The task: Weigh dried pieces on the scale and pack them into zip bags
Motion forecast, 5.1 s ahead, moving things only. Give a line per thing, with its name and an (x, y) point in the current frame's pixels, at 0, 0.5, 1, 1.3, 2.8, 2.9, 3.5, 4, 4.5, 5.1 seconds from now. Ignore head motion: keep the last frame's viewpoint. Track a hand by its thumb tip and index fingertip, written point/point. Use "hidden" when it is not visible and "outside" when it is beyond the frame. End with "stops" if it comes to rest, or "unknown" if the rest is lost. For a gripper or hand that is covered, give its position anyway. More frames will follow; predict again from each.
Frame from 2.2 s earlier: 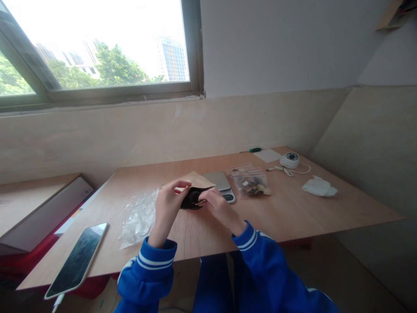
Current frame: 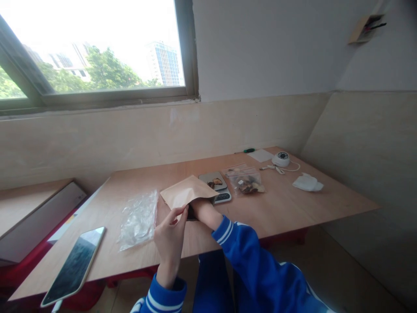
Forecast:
brown kraft paper pouch: (188, 194) (183, 188) (181, 187) (182, 187) (186, 191) (186, 192) (184, 190) stops
dark brown dried piece: hidden (190, 211) (211, 185) (210, 184) (210, 184) (210, 184) (210, 184) hidden hidden hidden
left hand: (186, 210)/(185, 211) (173, 199)/(172, 199) (169, 194)/(166, 195) (169, 196)/(167, 196) (182, 210)/(179, 207) (180, 210)/(178, 207) (175, 204)/(173, 202) (165, 196)/(162, 195) (170, 207)/(168, 204) (168, 207)/(166, 204)
right hand: (183, 198)/(178, 190) (198, 206)/(186, 199) (224, 185)/(217, 182) (226, 189)/(216, 183) unknown

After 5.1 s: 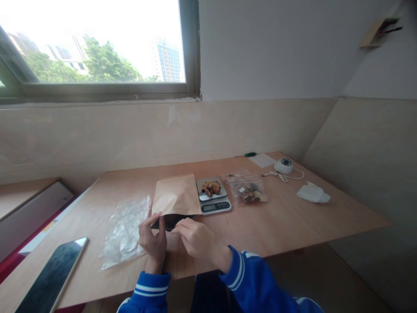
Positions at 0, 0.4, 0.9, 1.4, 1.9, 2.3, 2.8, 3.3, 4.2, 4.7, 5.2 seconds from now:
pale dried chunk: hidden hidden hidden hidden (185, 236) (222, 193) (220, 188) stops
left hand: (161, 218)/(159, 216) (165, 220)/(164, 217) (166, 220)/(165, 218) (167, 220)/(166, 219) (162, 220)/(160, 218) (160, 220)/(159, 217) (160, 219)/(158, 217) (160, 217)/(158, 215) (165, 214)/(166, 210) (168, 216)/(167, 212) (166, 219)/(166, 216)
right hand: (183, 235)/(172, 235) (174, 220)/(170, 213) (176, 215)/(173, 209) (180, 218)/(175, 214) (190, 239)/(185, 229) (225, 195)/(221, 193) (228, 192)/(221, 183) (238, 197)/(230, 196) (238, 197)/(231, 201) (184, 237)/(170, 227) (169, 210)/(160, 204)

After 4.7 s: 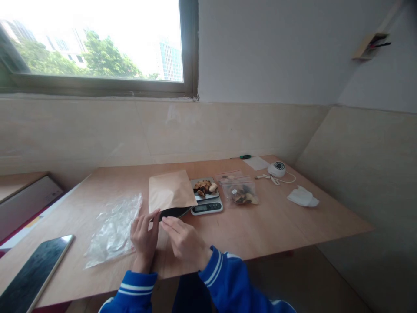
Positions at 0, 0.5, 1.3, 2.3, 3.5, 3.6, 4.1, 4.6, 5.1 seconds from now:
black dried slice: hidden hidden hidden (184, 200) (196, 196) stops
right hand: (172, 237)/(159, 226) (159, 209)/(150, 204) (170, 209)/(164, 204) (193, 213)/(186, 206) (209, 196)/(201, 197) (210, 197)/(202, 198) (210, 198)/(203, 201) (211, 198)/(203, 197) (172, 217)/(162, 212)

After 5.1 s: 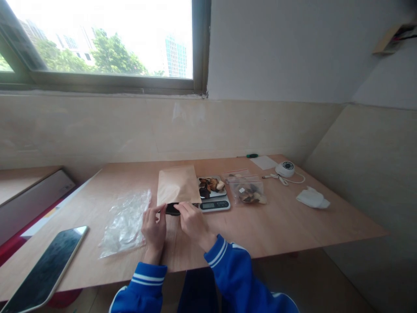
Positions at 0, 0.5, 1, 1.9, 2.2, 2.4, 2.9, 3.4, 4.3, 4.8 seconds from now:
small clear zip bag: hidden hidden hidden (135, 214) (143, 197) (204, 203) (233, 196) (224, 201) (201, 199) (201, 198)
left hand: (164, 208)/(163, 206) (164, 211)/(164, 209) (164, 209)/(164, 208) (145, 215)/(144, 211) (145, 216)/(144, 206) (192, 225)/(194, 209) (227, 221)/(233, 206) (216, 210)/(219, 209) (194, 204)/(197, 208) (194, 202)/(196, 207)
right hand: (182, 211)/(172, 206) (175, 213)/(172, 211) (177, 210)/(175, 209) (224, 242)/(212, 243) (209, 243)/(199, 236) (200, 236)/(199, 220) (238, 211)/(233, 211) (217, 205)/(224, 212) (213, 186)/(210, 181) (212, 178)/(211, 170)

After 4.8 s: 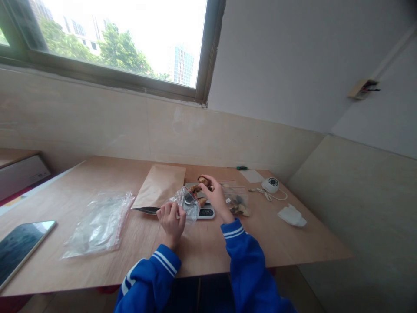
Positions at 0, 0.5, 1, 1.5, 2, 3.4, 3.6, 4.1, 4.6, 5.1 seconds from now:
small clear zip bag: (186, 204) (184, 204) (182, 205) (182, 204) (182, 204) (179, 203) (183, 202) (197, 216) (197, 221) (199, 222)
black dried slice: (189, 198) (189, 198) (192, 190) (196, 182) (188, 202) hidden hidden hidden hidden hidden
left hand: (178, 207)/(181, 213) (174, 208)/(178, 211) (171, 209)/(176, 211) (172, 208)/(177, 212) (174, 209)/(177, 215) (168, 211)/(170, 212) (175, 215)/(178, 215) (181, 207)/(178, 200) (181, 207)/(181, 210) (183, 207)/(182, 209)
right hand: (200, 185)/(200, 177) (200, 198)/(199, 189) (191, 195)/(195, 191) (193, 185)/(195, 192) (195, 175)/(187, 180) (189, 205)/(193, 192) (190, 210)/(191, 197) (214, 215)/(206, 209) (216, 215)/(213, 214) (222, 214)/(216, 211)

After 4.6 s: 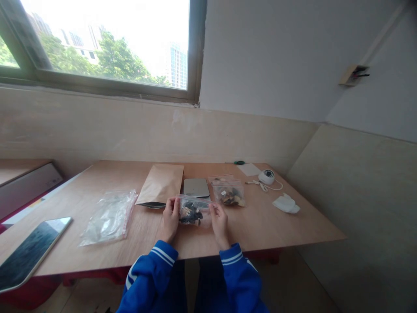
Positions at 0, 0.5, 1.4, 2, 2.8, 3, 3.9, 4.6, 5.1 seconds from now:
left hand: (178, 200)/(179, 202) (180, 200)/(180, 202) (186, 202)/(186, 201) (186, 203)/(185, 203) (187, 203)/(187, 202) (187, 204)/(187, 203) (187, 203)/(187, 203) (190, 206)/(190, 205) (193, 207)/(192, 205)
right hand: (211, 205)/(209, 205) (216, 204)/(212, 203) (221, 205)/(217, 204) (214, 206)/(214, 205) (211, 206)/(210, 205) (211, 207)/(211, 205) (211, 207)/(209, 204) (208, 208)/(208, 208) (205, 210)/(205, 209)

